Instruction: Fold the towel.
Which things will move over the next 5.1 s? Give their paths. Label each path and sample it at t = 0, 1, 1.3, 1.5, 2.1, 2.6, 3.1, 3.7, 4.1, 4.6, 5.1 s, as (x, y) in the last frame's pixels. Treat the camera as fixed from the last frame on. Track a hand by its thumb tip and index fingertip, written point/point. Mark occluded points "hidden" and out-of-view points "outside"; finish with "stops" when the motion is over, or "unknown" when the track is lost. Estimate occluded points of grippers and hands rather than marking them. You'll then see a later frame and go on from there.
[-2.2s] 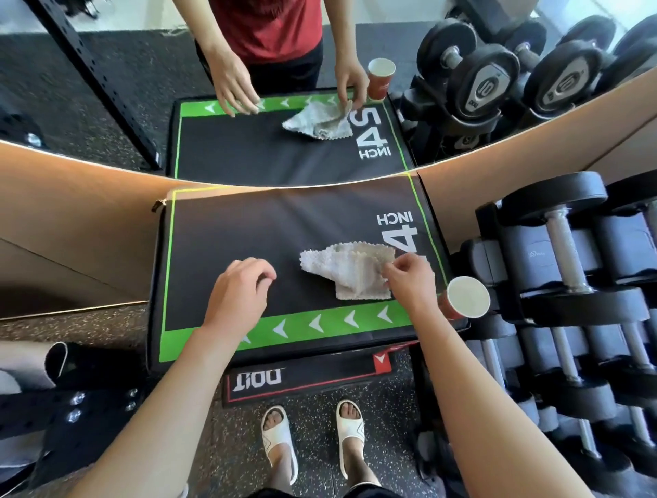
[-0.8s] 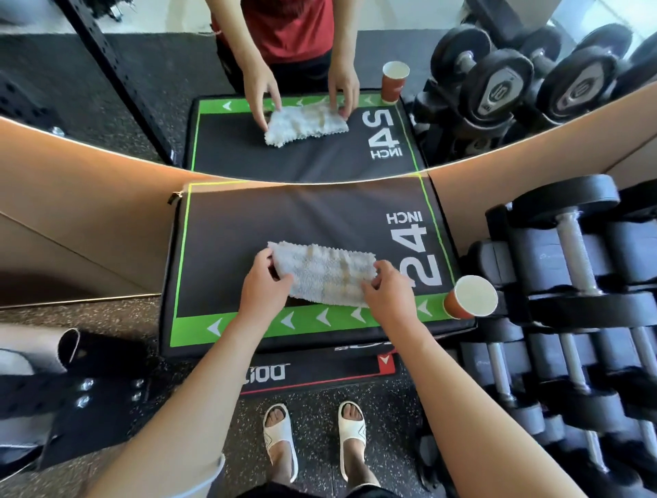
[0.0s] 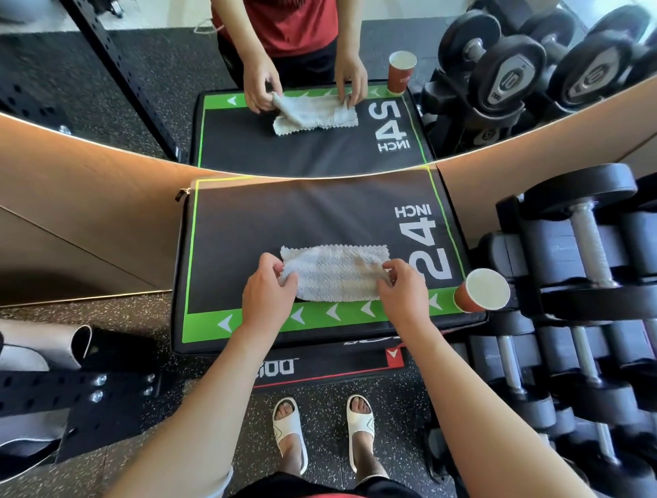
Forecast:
small light gray towel: (335, 272) (332, 274) (331, 272) (335, 270) (333, 273) (336, 275) (341, 277) (354, 292) (354, 295) (350, 235) (339, 277)
left hand: (292, 275)/(281, 273) (288, 278)/(289, 264) (287, 284)/(293, 260) (289, 282)/(289, 253) (301, 296)/(306, 285) (307, 293)/(314, 276) (322, 298)/(327, 284) (345, 298)/(350, 275) (348, 297)/(347, 289) (327, 240)/(331, 234) (331, 304)/(329, 300)
right hand: (383, 277)/(385, 268) (380, 282)/(374, 268) (380, 272)/(373, 259) (390, 277)/(377, 259) (363, 289)/(357, 275) (341, 292)/(346, 280) (359, 285)/(356, 273) (376, 298)/(367, 282) (375, 294)/(368, 291) (380, 235)/(370, 226) (371, 304)/(363, 300)

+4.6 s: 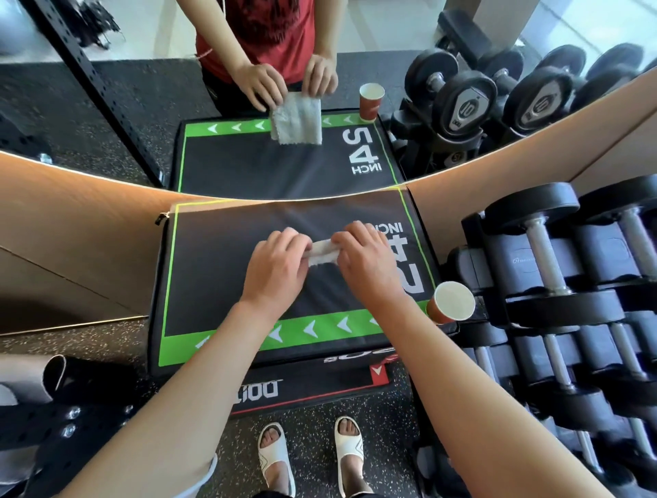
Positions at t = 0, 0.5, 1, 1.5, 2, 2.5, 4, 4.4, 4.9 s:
small light gray towel: (322, 253) (314, 294) (317, 304) (318, 306) (319, 307) (316, 314) (318, 314) (285, 290) (227, 257)
left hand: (301, 258)/(304, 252) (308, 321)/(306, 317) (305, 318)/(302, 310) (287, 328)/(300, 319) (307, 341)/(307, 329) (312, 330)/(309, 302) (319, 350)/(317, 334) (283, 325)/(282, 308) (222, 287)/(223, 271)
right hand: (350, 252)/(341, 243) (346, 319)/(339, 315) (351, 312)/(334, 291) (335, 324)/(323, 307) (341, 333)/(332, 322) (340, 323)/(327, 304) (339, 338)/(330, 312) (305, 316)/(298, 290) (244, 282)/(241, 257)

